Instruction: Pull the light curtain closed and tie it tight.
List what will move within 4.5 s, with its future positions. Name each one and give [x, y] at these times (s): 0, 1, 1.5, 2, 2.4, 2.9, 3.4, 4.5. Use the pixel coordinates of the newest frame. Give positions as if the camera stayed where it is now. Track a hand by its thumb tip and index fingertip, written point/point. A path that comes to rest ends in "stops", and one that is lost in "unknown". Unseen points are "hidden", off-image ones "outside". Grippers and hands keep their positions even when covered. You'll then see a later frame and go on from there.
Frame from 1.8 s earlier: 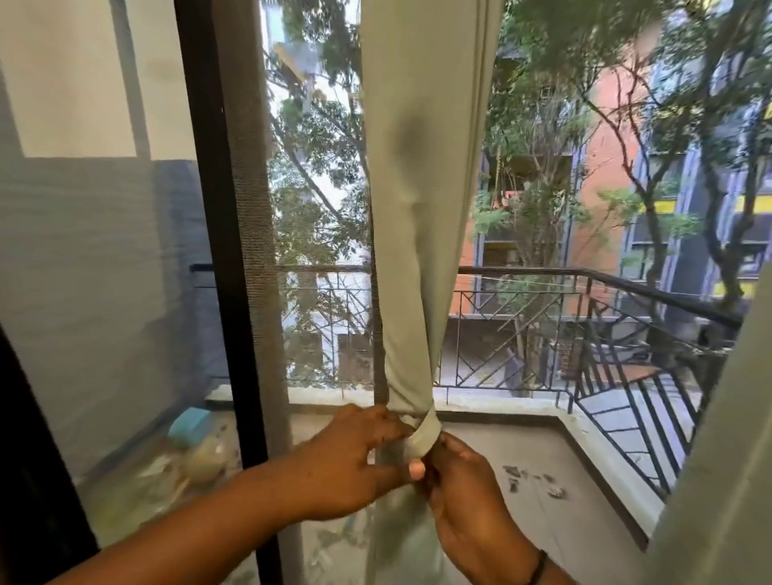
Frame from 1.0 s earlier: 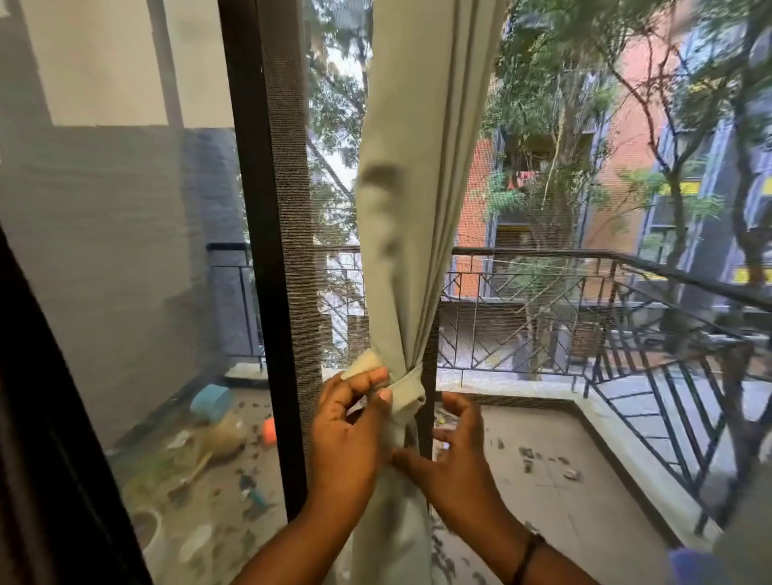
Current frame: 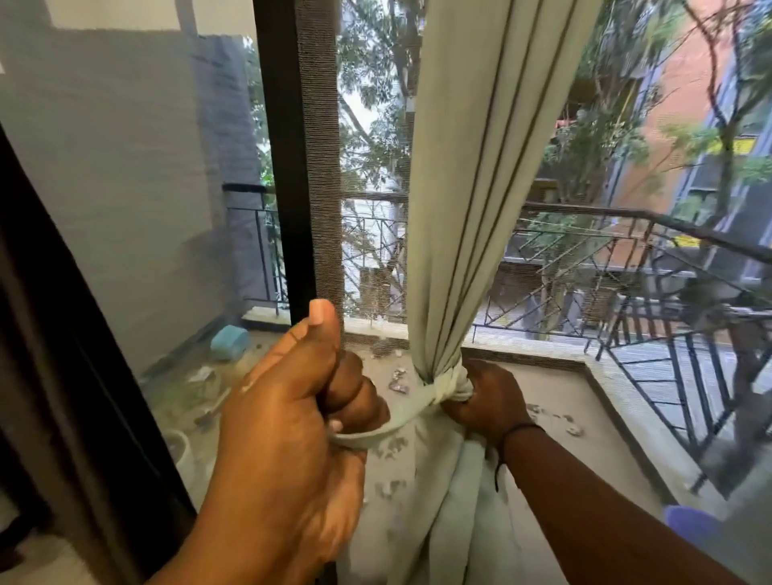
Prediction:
light green curtain: [458, 265] [542, 228] [494, 251] [533, 272] [520, 290] [536, 308] [570, 326] [719, 71]
light green fabric curtain tie: [422, 400] [473, 364] [462, 364] [477, 369] stops
left hand: [335, 306]/[307, 376] [475, 359]/[473, 344] [437, 379]/[447, 398] [484, 392]/[473, 393] [470, 446]/[464, 419] [481, 449]/[486, 452] [412, 420]/[421, 423] [506, 135]/[500, 153]
right hand: [434, 387]/[441, 379] [438, 410]/[432, 390] [442, 426]/[448, 390] [501, 412]/[509, 395] [494, 440]/[494, 446] [505, 447]/[501, 422] [602, 403]/[571, 385] [570, 167]/[561, 177]

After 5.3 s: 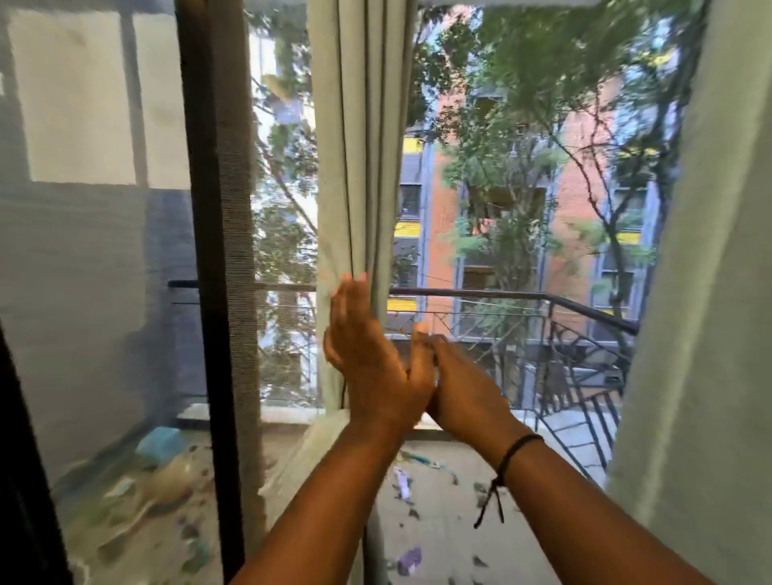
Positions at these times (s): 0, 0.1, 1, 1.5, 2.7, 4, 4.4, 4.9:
light green curtain: [718, 302] [718, 302] [718, 302] outside outside outside outside outside
left hand: [417, 322]/[360, 272] [476, 337]/[423, 272] outside outside outside outside outside outside
right hand: [407, 369]/[412, 343] [457, 371]/[465, 340] outside outside outside outside outside outside

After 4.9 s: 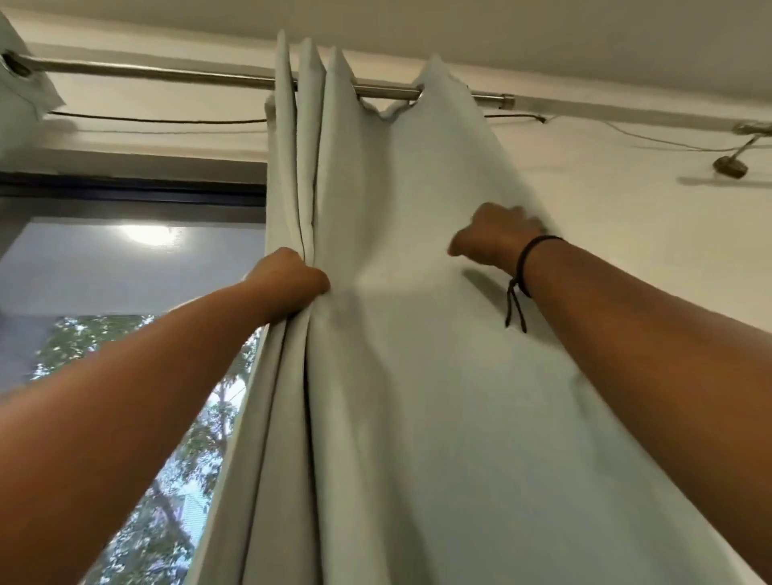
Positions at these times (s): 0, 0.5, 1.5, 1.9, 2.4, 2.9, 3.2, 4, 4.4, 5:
light green curtain: [398, 326] [338, 312] [320, 330] [360, 349] [502, 331] [406, 332] [328, 423] outside outside outside
left hand: [329, 283]/[305, 281] [274, 257]/[264, 264] [324, 267]/[302, 263] [363, 268]/[360, 282] [494, 246]/[483, 252] [411, 314]/[398, 308] [337, 442]/[330, 429] outside outside outside
right hand: [450, 247]/[473, 229] [401, 207]/[407, 209] [325, 280]/[332, 279] [363, 288]/[348, 295] [514, 271]/[509, 285] [401, 313]/[405, 316] [312, 464]/[321, 432] outside outside outside

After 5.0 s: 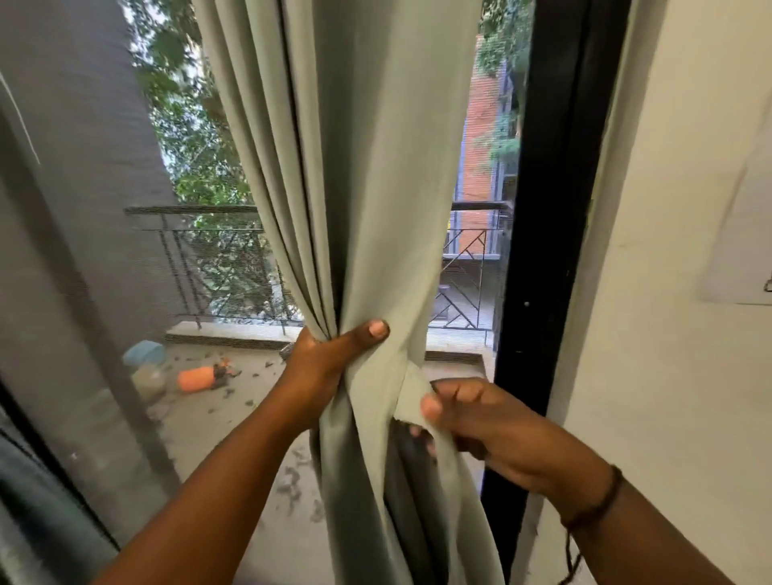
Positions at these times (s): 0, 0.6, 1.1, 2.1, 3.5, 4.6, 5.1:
light green curtain: [362, 277] [357, 259] [315, 257] [401, 245] [385, 242] [361, 248] [379, 242]
light green fabric curtain tie: [420, 400] hidden hidden [353, 373] [426, 408] [252, 338] [250, 336]
left hand: [396, 334]/[371, 297] [369, 386]/[362, 317] [295, 318]/[283, 312] [362, 405]/[360, 419] [370, 387]/[367, 346] [363, 369]/[316, 303] [281, 336]/[197, 282]
right hand: [422, 408]/[397, 427] [324, 362]/[371, 361] [371, 240]/[379, 273] [402, 348]/[407, 355] [460, 436]/[470, 460] [269, 368]/[303, 315] [338, 294]/[345, 302]

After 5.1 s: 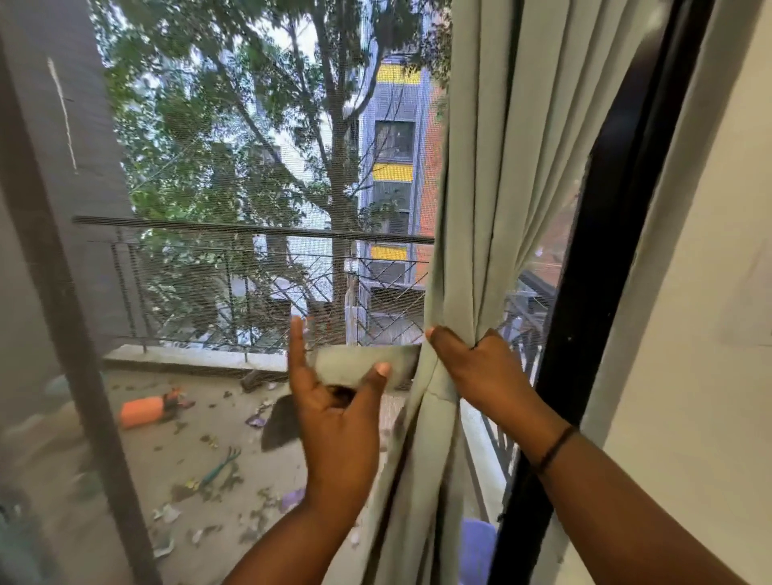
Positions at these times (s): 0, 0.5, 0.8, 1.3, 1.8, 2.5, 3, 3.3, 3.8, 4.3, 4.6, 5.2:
light green curtain: [476, 277] [464, 266] [479, 270] [443, 270] [616, 288] [508, 270] [541, 271] [545, 269] [599, 273] [600, 276] [584, 276] [574, 265]
light green fabric curtain tie: [350, 364] [469, 416] [543, 448] [475, 402] [591, 473] [462, 481] [551, 394] [589, 451] [602, 393] [601, 413] [582, 418] [612, 409]
right hand: [431, 324]/[438, 332] [408, 334]/[396, 355] [462, 404]/[450, 392] [482, 401]/[487, 422] [535, 437]/[478, 405] [449, 484]/[471, 361] [538, 435]/[508, 427] [530, 435]/[553, 419] [552, 421]/[553, 410] [572, 414]/[610, 357] [596, 426]/[568, 377] [633, 402]/[647, 392]

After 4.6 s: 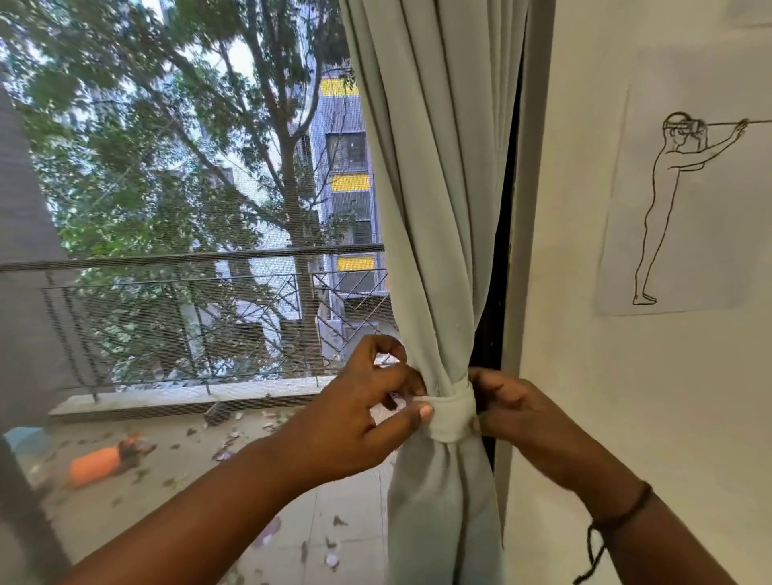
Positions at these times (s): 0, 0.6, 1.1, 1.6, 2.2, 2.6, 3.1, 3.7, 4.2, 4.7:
light green curtain: [438, 277] [422, 269] [458, 275] [409, 272] [430, 270] [435, 267] [450, 278] [454, 270] [428, 277] [384, 277]
light green fabric curtain tie: [446, 414] [469, 402] [475, 451] [431, 410] [433, 419] [446, 398] [454, 443] [479, 407] [476, 401] [432, 396]
left hand: [433, 410]/[428, 402] [433, 414]/[411, 409] [469, 451]/[454, 437] [441, 392]/[399, 408] [472, 366]/[431, 374] [454, 361]/[437, 356] [450, 398]/[454, 395] [483, 363]/[471, 385] [476, 389]/[480, 409] [435, 411]/[419, 435]
right hand: [466, 419]/[439, 376] [484, 393]/[507, 380] [424, 437]/[410, 431] [464, 380]/[467, 387] [436, 418]/[429, 405] [441, 419]/[437, 412] [458, 468]/[457, 450] [484, 412]/[479, 424] [484, 430]/[466, 403] [429, 396]/[451, 396]

